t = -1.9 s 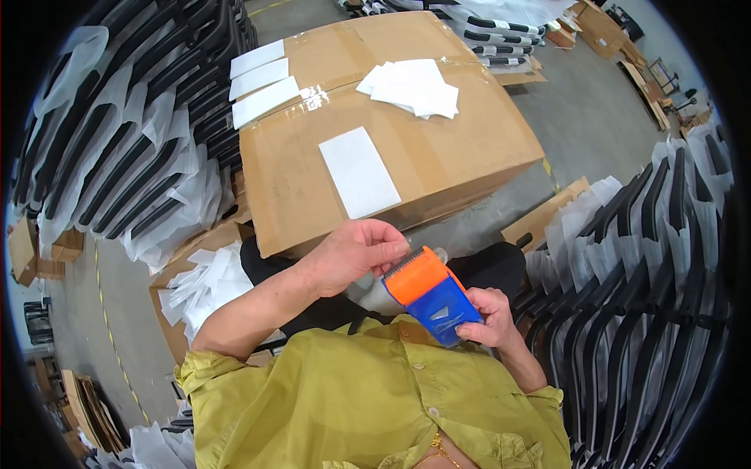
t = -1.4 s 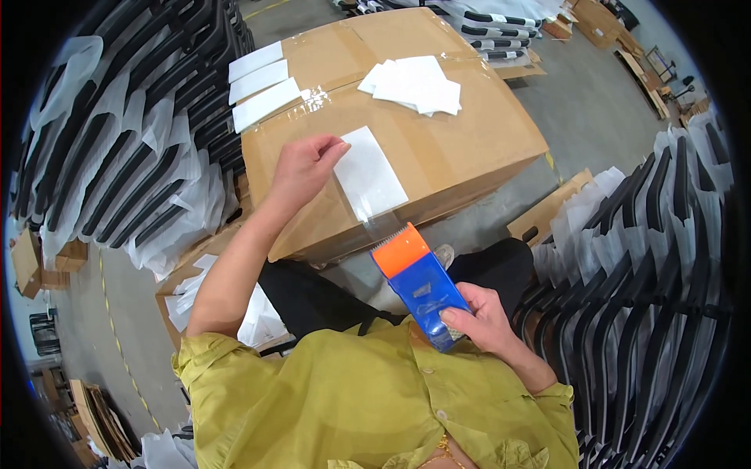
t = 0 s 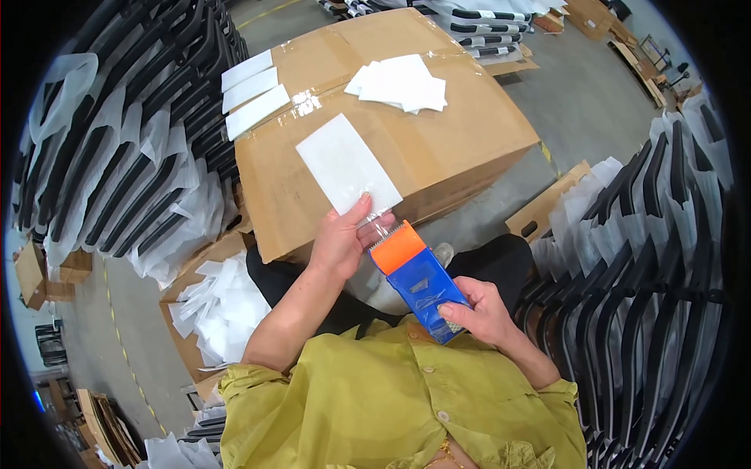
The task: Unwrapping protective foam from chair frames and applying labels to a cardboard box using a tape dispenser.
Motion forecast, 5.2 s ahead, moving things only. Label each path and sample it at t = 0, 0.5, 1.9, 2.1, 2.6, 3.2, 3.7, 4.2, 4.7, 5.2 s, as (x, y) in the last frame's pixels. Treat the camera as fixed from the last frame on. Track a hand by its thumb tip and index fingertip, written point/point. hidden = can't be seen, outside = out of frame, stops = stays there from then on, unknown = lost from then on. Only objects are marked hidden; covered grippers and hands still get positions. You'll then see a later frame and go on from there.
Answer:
blue and orange tape dispenser: (420, 281) (432, 257) (440, 273) (441, 273) (440, 269) (266, 106) (271, 107) (377, 114) (498, 265) (497, 260)
white foam sheet: (347, 168) (484, 352) (267, 136) (252, 130) (265, 138) (260, 141) stops
white foam sheet: hidden hidden hidden hidden hidden hidden hidden hidden (407, 89) (415, 118)
left hand: (367, 198)/(374, 196) (423, 301)/(437, 296) (261, 166)/(244, 150) (231, 167)/(228, 150) (255, 166)/(246, 151) (265, 163)/(250, 150) (208, 189)/(204, 188) (266, 158)/(265, 151) (412, 105)/(409, 73) (400, 133)/(422, 118)
right hand: (443, 310)/(434, 298) (460, 260)/(448, 276) (454, 275)/(446, 281) (453, 273)/(444, 282) (463, 278)/(456, 279) (266, 92)/(269, 106) (268, 89)/(274, 102) (415, 109)/(398, 112) (520, 284)/(507, 278) (516, 281)/(505, 275)

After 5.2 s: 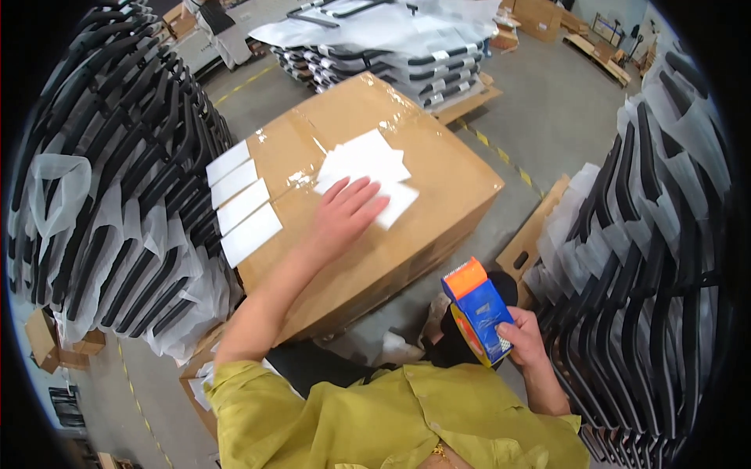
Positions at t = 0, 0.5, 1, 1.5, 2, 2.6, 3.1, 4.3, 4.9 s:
blue and orange tape dispenser: (478, 312) (445, 335) (418, 342) (402, 326) (389, 317) (397, 339) (417, 344) (431, 331) (438, 329)
white foam sheet: (378, 199) (332, 270) (333, 270) (333, 270) (333, 270) (333, 277) (423, 338) (271, 266) (262, 265)
left hand: (367, 216)/(383, 199) (345, 314)/(349, 282) (375, 309)/(375, 312) (323, 254)/(319, 251) (300, 244)/(287, 236) (349, 294)/(354, 286) (389, 341)/(389, 333) (276, 293)/(272, 275) (394, 178)/(382, 157)
right hand: (499, 327)/(489, 322) (473, 358)/(463, 345) (448, 368)/(442, 352) (422, 337)/(420, 332) (400, 322)/(401, 322) (417, 356)/(414, 347) (431, 331)/(423, 334) (444, 327)/(441, 333) (452, 335)/(450, 339)

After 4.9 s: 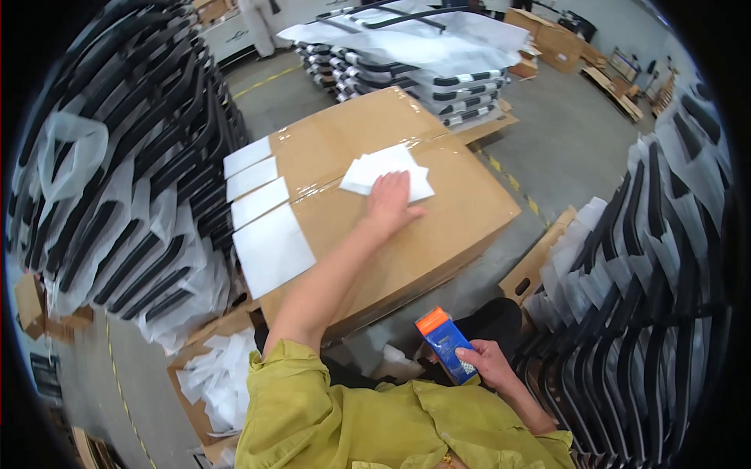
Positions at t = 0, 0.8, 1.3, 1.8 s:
blue and orange tape dispenser: (446, 345) (465, 352) (426, 344) (417, 342)
white foam sheet: (395, 178) (387, 262) stops
left hand: (421, 194)/(412, 172) (415, 303)/(408, 298) (402, 289)/(398, 291) (374, 231)/(371, 226)
right hand: (459, 351)/(456, 355) (491, 370)/(476, 362) (444, 376)/(441, 363) (433, 356)/(426, 359)

